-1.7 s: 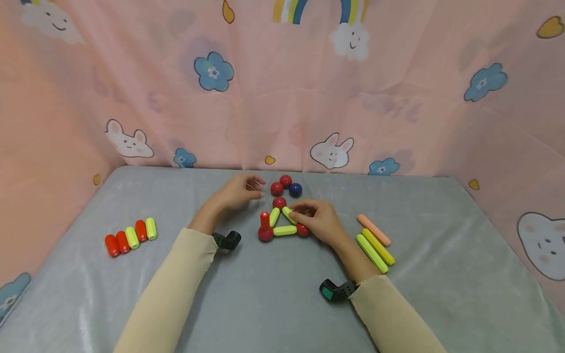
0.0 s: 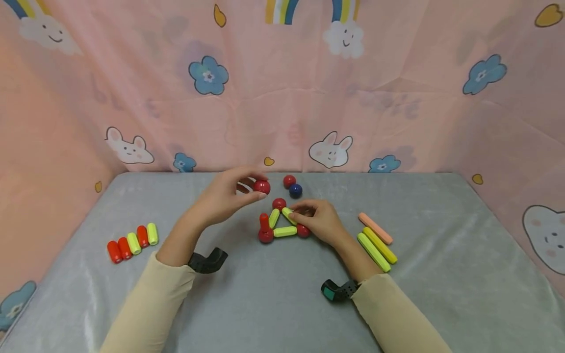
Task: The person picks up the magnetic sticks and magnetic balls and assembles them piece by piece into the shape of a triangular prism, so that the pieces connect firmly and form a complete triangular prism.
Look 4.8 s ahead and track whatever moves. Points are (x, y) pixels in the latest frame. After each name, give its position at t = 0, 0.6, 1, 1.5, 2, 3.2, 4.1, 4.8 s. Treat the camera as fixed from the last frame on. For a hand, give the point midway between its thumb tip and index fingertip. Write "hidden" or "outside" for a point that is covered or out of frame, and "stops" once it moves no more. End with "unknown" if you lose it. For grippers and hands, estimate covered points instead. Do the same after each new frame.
red magnetic ball: (262, 187) (260, 198) (263, 206) (263, 208) stops
left hand: (275, 187) (273, 201) (277, 208) (276, 211) (275, 214) (256, 202) (188, 211) (166, 224)

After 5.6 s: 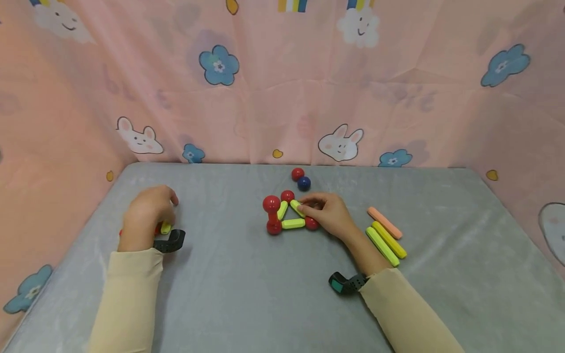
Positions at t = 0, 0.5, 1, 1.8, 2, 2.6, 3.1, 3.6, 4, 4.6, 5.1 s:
short lime magnetic stick: (166, 227) (183, 208) (208, 192) (260, 186) (273, 179) (288, 185) stops
left hand: (185, 215) (202, 202) (224, 189) (274, 182) (287, 178) (301, 181) (303, 185) (301, 185) (283, 179) (245, 209) (286, 223)

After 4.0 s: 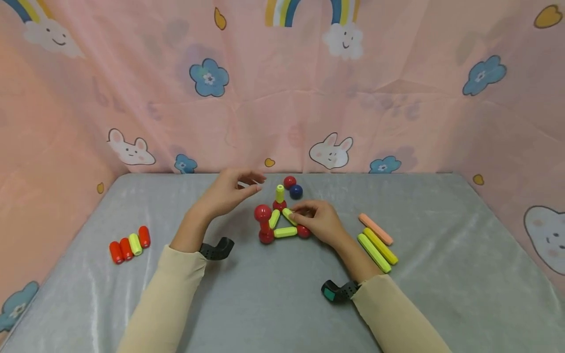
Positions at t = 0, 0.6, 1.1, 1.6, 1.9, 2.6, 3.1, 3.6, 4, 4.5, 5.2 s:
red magnetic ball: (262, 213) (262, 213) (261, 212) (251, 202) stops
blue magnetic ball: (296, 192) (296, 192) (296, 192) (296, 192) (296, 192) (293, 191) (293, 190) (292, 170) (285, 175) stops
left hand: (273, 186) (236, 217) (277, 229) (269, 219) stops
right hand: (299, 214) (298, 212) (298, 212) (299, 214) (302, 209) (300, 190) (298, 189) (300, 169) (292, 174) (290, 178) (319, 186)

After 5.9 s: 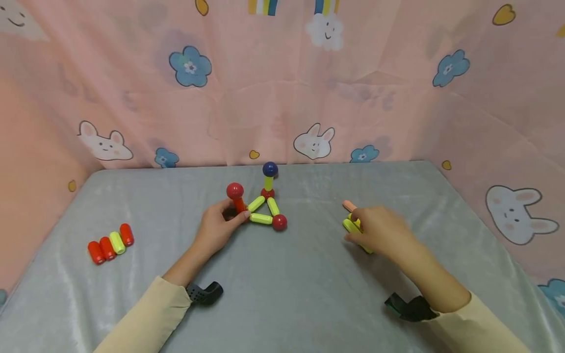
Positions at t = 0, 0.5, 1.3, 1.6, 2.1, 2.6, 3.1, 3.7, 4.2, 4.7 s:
long lime magnetic stick: (356, 233) (352, 234) (294, 200) (272, 195) (264, 197) (261, 196) (260, 196) (258, 194) (254, 192) (253, 194)
left hand: (256, 210) (257, 211) (257, 211) (257, 211) (257, 211) (257, 212) (258, 206) (263, 192) (260, 192) (261, 203)
right hand: (355, 232) (363, 238) (301, 201) (278, 194) (274, 199) (269, 196) (268, 196) (283, 185) (280, 193) (280, 194)

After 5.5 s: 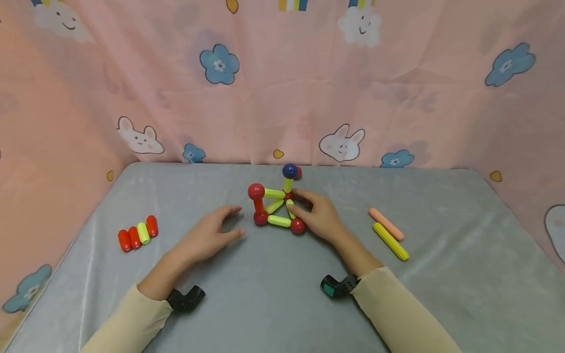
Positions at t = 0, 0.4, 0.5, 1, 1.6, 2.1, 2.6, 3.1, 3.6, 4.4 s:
short red magnetic stick: (152, 227) (152, 227) (152, 227) (152, 225) (169, 203) (211, 166) (269, 156) (276, 169) (275, 172) (275, 178)
left hand: (251, 217) (176, 204) (165, 209) (164, 222) (184, 204) (224, 161) (279, 158) (287, 169) (287, 173) (288, 180)

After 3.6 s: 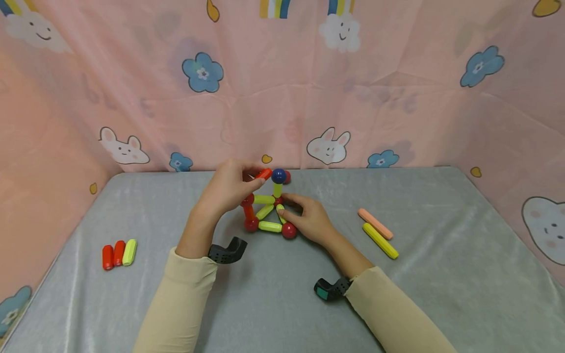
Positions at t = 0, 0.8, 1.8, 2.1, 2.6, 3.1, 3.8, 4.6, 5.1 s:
short lime magnetic stick: (130, 252) (130, 252) (130, 252) (130, 252) (130, 252) (130, 252) (130, 251) (130, 250) (135, 236)
left hand: (275, 177) (276, 184) (276, 188) (276, 188) (276, 188) (274, 195) (230, 192) (148, 244) (155, 235)

